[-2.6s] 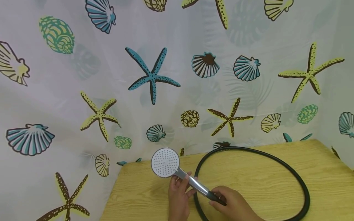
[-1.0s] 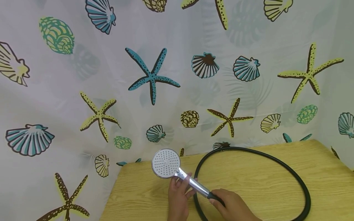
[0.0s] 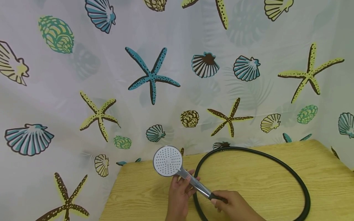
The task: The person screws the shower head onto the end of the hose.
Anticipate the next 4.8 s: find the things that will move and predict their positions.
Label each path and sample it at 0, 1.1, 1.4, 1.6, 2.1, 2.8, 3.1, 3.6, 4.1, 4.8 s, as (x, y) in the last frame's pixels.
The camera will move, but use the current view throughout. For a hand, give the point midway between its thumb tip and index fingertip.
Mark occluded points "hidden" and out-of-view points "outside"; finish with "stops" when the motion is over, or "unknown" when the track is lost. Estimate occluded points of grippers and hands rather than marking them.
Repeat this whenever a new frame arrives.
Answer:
chrome shower head: (173, 165) (173, 164) (171, 164) (170, 165) (167, 166) (164, 169) stops
left hand: (179, 166) (179, 166) (178, 166) (177, 165) (173, 166) (171, 167) (171, 167) stops
right hand: (198, 189) (198, 187) (199, 187) (200, 188) (201, 190) (203, 191) (203, 191) (203, 192) (203, 193) (204, 195)

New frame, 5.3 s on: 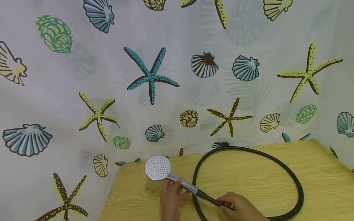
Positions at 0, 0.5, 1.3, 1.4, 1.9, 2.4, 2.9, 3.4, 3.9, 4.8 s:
chrome shower head: (164, 172) (163, 172) (164, 173) (164, 173) (164, 174) (165, 175) (166, 177) stops
left hand: (168, 170) (167, 171) (167, 172) (167, 172) (167, 173) (168, 174) (168, 175) stops

